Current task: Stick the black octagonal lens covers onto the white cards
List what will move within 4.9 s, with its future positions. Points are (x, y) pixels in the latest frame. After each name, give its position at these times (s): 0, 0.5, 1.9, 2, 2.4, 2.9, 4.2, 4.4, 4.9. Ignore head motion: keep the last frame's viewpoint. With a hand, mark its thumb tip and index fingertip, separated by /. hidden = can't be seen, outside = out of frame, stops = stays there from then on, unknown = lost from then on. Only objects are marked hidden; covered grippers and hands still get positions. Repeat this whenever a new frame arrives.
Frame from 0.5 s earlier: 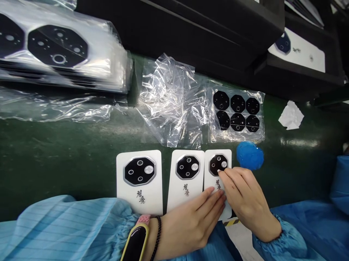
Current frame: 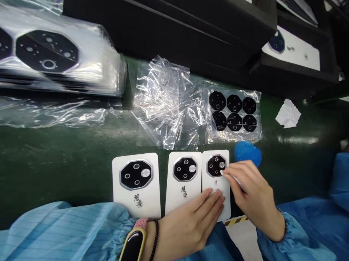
white wiping cloth: (230, 177) (250, 176) (210, 166) (211, 166) (210, 166) (211, 166) (234, 178) (191, 185) (177, 182)
left hand: (214, 226)/(224, 206) (216, 225)/(224, 207) (214, 226)/(224, 207) (213, 226)/(224, 206) (214, 225)/(225, 206) (214, 225)/(224, 205) (220, 224)/(230, 206) (219, 239)/(226, 221) (189, 242)/(201, 216)
right hand: (231, 173)/(224, 175) (240, 168)/(236, 173) (222, 175)/(209, 168) (222, 175)/(209, 169) (223, 175)/(210, 169) (225, 176)/(211, 169) (224, 169)/(219, 178) (200, 181)/(190, 189) (187, 185)/(176, 182)

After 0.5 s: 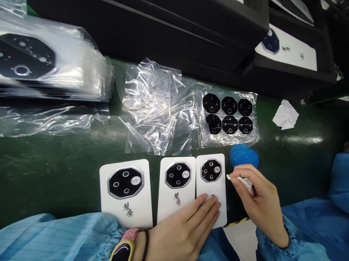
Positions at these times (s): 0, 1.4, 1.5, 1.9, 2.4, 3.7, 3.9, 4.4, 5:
white wiping cloth: (244, 183) (202, 173) (203, 173) (203, 173) (203, 173) (226, 188) (181, 196) (168, 191) (164, 193)
left hand: (210, 235)/(219, 214) (207, 235)/(218, 214) (207, 235)/(218, 214) (208, 235)/(219, 214) (208, 235)/(219, 213) (213, 235)/(224, 214) (212, 252)/(219, 230) (181, 255)/(195, 225) (181, 252)/(194, 226)
right hand: (234, 175)/(229, 181) (214, 182)/(202, 175) (214, 182)/(202, 175) (216, 183)/(203, 175) (217, 184)/(203, 176) (216, 177)/(211, 187) (191, 191)/(180, 200) (177, 194)/(166, 191) (174, 201)/(164, 194)

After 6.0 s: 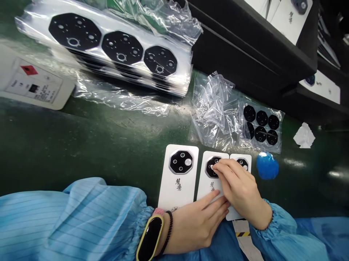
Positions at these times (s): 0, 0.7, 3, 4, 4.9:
right hand: (221, 167)/(210, 168) (219, 169)/(209, 166) (181, 168)/(172, 169) (170, 163)/(166, 166) (172, 162)/(166, 164)

